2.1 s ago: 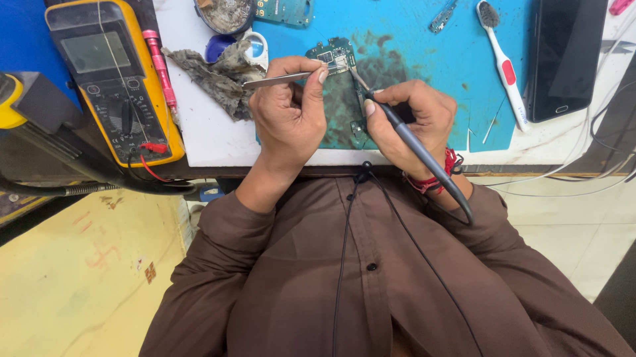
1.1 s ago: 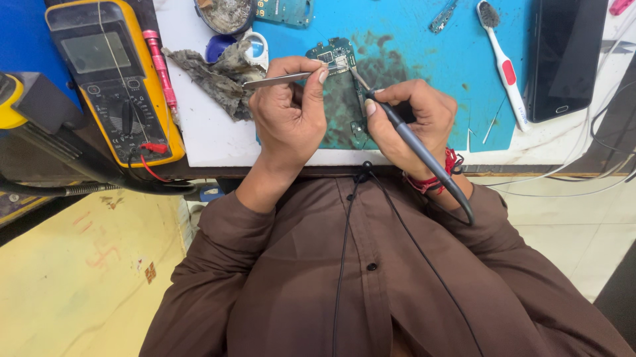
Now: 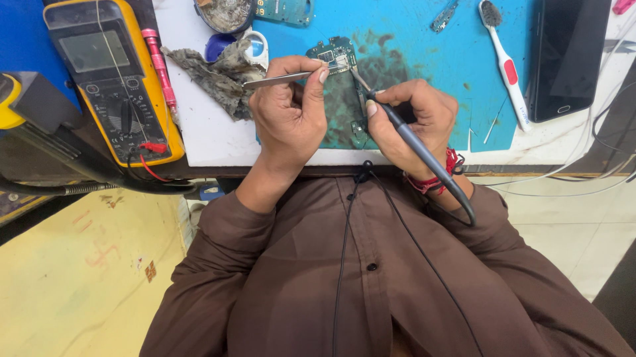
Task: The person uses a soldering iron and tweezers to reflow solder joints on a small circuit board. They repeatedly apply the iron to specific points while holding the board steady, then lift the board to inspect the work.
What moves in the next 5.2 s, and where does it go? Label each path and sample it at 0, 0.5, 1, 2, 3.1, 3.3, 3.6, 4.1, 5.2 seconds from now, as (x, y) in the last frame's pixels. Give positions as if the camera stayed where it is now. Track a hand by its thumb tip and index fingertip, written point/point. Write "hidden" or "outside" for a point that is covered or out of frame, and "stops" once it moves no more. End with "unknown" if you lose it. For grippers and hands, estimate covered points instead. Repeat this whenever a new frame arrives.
grey soldering iron: (409, 136) (409, 135) (408, 136) (408, 134) (418, 131) (398, 149) (405, 150) (375, 93) (411, 125)
metal tweezers: (287, 77) (288, 78) (287, 78) (287, 78) (288, 77) (280, 81) (244, 81) (246, 80) (294, 74)
green L-shaped circuit board: (338, 60) (338, 60) (338, 60) (338, 60) (338, 60) (338, 60) (338, 60) (352, 68) (344, 52)
left hand: (323, 67)/(317, 66) (322, 68)/(316, 67) (322, 68)/(316, 67) (322, 67)/(316, 66) (321, 68)/(314, 67) (315, 72)/(308, 67) (264, 74)/(250, 63) (263, 74)/(252, 63) (322, 66)/(316, 62)
right hand: (373, 101)/(384, 97) (373, 102)/(384, 96) (372, 102)/(383, 96) (372, 102)/(383, 96) (383, 92)/(386, 75) (366, 121)/(375, 101) (363, 111)/(370, 89) (344, 76)/(362, 35) (374, 97)/(386, 94)

